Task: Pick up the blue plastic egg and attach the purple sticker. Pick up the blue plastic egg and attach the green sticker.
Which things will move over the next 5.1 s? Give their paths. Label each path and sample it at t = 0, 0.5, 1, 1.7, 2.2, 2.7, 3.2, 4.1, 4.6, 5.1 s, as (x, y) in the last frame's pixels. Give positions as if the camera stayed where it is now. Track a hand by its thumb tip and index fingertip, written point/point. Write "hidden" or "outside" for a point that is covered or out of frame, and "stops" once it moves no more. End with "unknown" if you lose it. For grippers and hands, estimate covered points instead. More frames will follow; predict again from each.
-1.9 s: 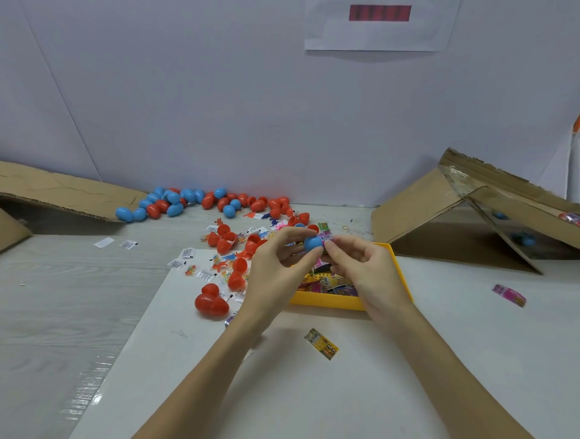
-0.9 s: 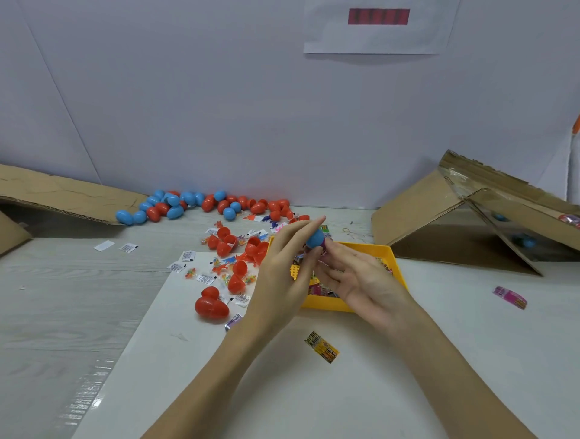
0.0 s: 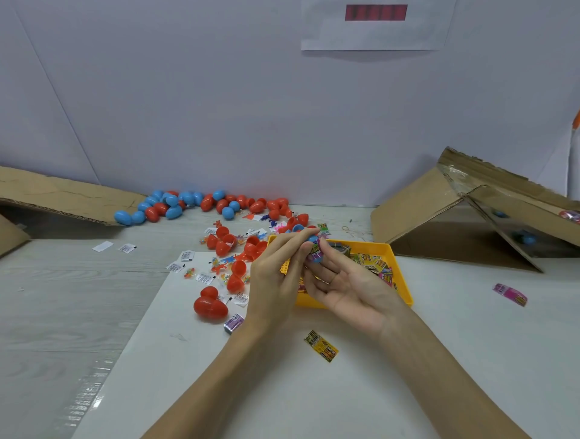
blue plastic egg: (314, 246) (314, 251) (449, 161) hidden hidden hidden hidden hidden hidden hidden
purple sticker sleeve: (315, 254) (314, 254) (451, 156) hidden hidden hidden hidden hidden hidden hidden
blue plastic egg: (228, 213) (228, 213) (228, 213) (228, 213) (234, 202) (295, 243) (307, 250) (290, 247) (293, 250) (299, 257)
green sticker sleeve: hidden hidden hidden hidden hidden hidden hidden hidden (345, 252) (318, 254)
left hand: (303, 245)/(312, 227) (306, 245)/(314, 233) (291, 254)/(293, 249) (286, 231)/(277, 220) (234, 218)/(235, 216) (303, 241)/(300, 235) (311, 263)/(312, 237) (288, 245)/(297, 235) (285, 241)/(298, 242) (326, 272)/(312, 248)
right hand: (316, 241)/(302, 245) (318, 246)/(304, 248) (445, 154)/(429, 156) (337, 237)/(321, 234) (333, 238)/(319, 238) (324, 241)/(314, 230) (320, 242)/(310, 248) (349, 264)/(348, 262) (354, 246)/(352, 248) (329, 246)/(323, 252)

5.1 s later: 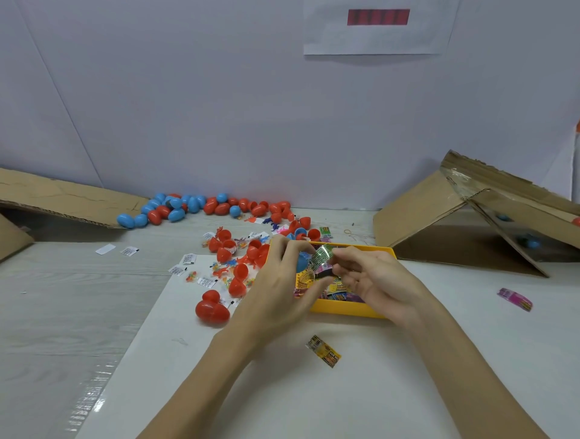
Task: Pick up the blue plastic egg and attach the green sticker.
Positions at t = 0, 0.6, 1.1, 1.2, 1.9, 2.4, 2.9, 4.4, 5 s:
blue plastic egg: (302, 262) (295, 271) (305, 253) (304, 252) (306, 249) (302, 252) (302, 251) (305, 245) (306, 249)
green sticker sleeve: (321, 258) (312, 266) (323, 252) (322, 251) (320, 246) (316, 251) (313, 251) stops
left hand: (328, 276)/(315, 251) (308, 272)/(308, 267) (303, 254)/(306, 237) (301, 252)/(305, 242) (310, 262)/(306, 238) (307, 254)/(301, 236) (305, 251)/(301, 230) (311, 258)/(300, 218) (307, 258)/(307, 230)
right hand: (331, 250)/(325, 256) (312, 274)/(309, 265) (327, 245)/(320, 250) (328, 244)/(321, 249) (318, 254)/(319, 244) (315, 257)/(310, 245) (315, 251)/(314, 244) (315, 244)/(302, 250) (313, 246)/(296, 254)

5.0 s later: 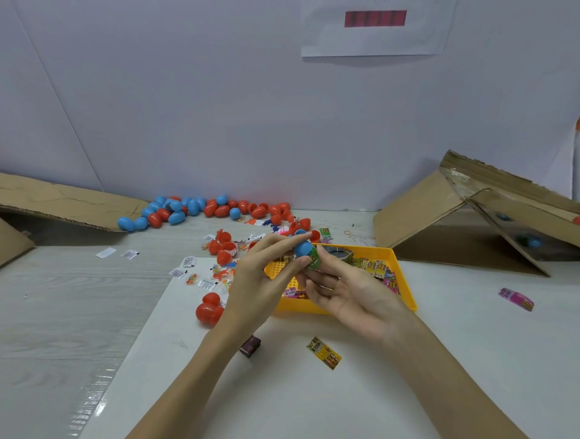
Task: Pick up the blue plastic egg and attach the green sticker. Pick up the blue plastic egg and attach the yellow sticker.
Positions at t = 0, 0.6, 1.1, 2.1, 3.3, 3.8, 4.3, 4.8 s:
blue plastic egg: (305, 251) (310, 254) (312, 261) (360, 205) hidden hidden hidden hidden
green sticker sleeve: (313, 257) (313, 263) (312, 264) (362, 211) hidden hidden hidden hidden
blue plastic egg: (235, 214) (235, 214) (235, 214) (235, 214) hidden (299, 228) (314, 258) (307, 250)
left hand: (306, 259)/(306, 232) (302, 255)/(310, 236) (302, 255)/(312, 239) (296, 259)/(302, 241) (244, 216)/(239, 215) (305, 240)/(306, 235) (311, 270)/(310, 247) (307, 257)/(307, 239)
right hand: (313, 248)/(296, 256) (313, 246)/(292, 255) (310, 247)/(288, 259) (367, 202)/(351, 202) (340, 244)/(326, 241) (337, 244)/(326, 239) (324, 251)/(316, 251) (331, 243)/(320, 243)

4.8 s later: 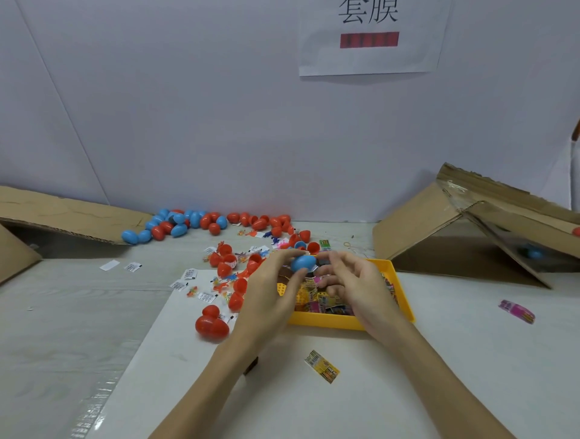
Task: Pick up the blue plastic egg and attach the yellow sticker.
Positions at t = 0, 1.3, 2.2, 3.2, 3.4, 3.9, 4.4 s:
blue plastic egg: (304, 263) (290, 262) (332, 283) (310, 272) stops
yellow sticker sleeve: hidden (352, 299) (331, 259) (327, 268) (324, 269) (320, 269) (317, 262)
left hand: (304, 270)/(305, 252) (289, 262)/(288, 251) (327, 283)/(331, 270) (309, 278)/(309, 256) (305, 274)/(305, 253) (309, 273)/(312, 254) (311, 273)/(303, 249)
right hand: (329, 256)/(318, 255) (346, 286)/(352, 287) (334, 262)/(339, 253) (329, 262)/(322, 267) (329, 262)/(320, 268) (322, 270)/(319, 263) (322, 265)/(319, 253)

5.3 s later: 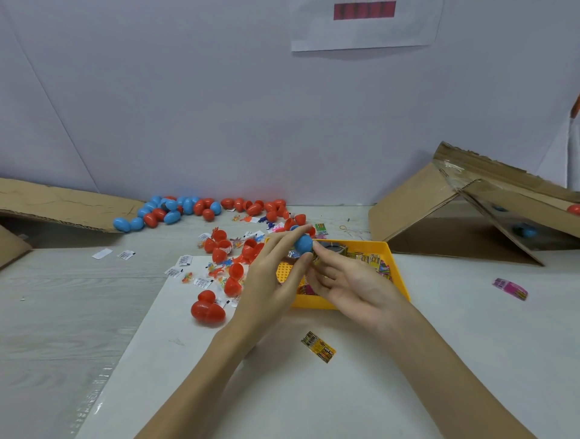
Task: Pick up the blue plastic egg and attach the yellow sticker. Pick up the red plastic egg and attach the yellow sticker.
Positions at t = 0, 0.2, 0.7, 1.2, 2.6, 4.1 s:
red plastic egg: (208, 215) (208, 215) (208, 215) (208, 215) (208, 215) (319, 255)
left hand: (306, 255)/(308, 226) (300, 250)/(305, 226) (299, 246)/(299, 223) (297, 248)/(305, 230) (288, 249)/(280, 235) (314, 254)/(314, 232)
right hand: (311, 245)/(300, 245) (306, 245)/(297, 248) (306, 241)/(292, 242) (304, 242)/(296, 244) (343, 238)/(327, 236) (323, 239)/(316, 254)

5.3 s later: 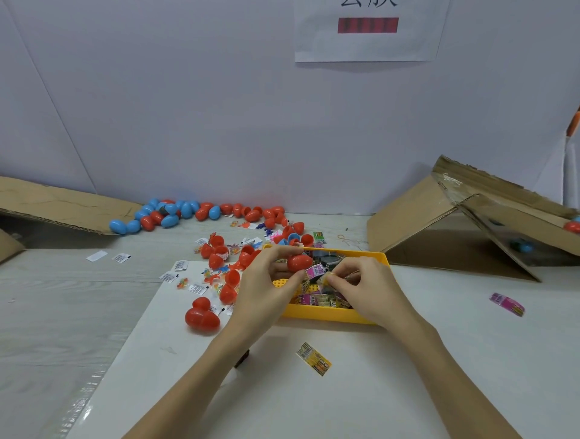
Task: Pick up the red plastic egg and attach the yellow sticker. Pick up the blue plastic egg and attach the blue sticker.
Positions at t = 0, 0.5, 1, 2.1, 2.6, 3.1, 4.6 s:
red plastic egg: (300, 262) (308, 269) (309, 267) (304, 261) (304, 254) (308, 260) (483, 180)
yellow sticker sleeve: (326, 280) (326, 260) (324, 265) (316, 257) (311, 262) (308, 268) (490, 184)
left hand: (306, 271)/(302, 249) (309, 268)/(311, 255) (310, 267)/(310, 253) (307, 269)/(302, 245) (307, 264)/(306, 233) (299, 260)/(309, 239) (292, 275)/(296, 268)
right hand: (327, 273)/(328, 278) (331, 258)/(330, 257) (327, 259)/(325, 263) (316, 261)/(319, 249) (314, 254)/(302, 256) (309, 255)/(300, 254) (454, 175)/(419, 184)

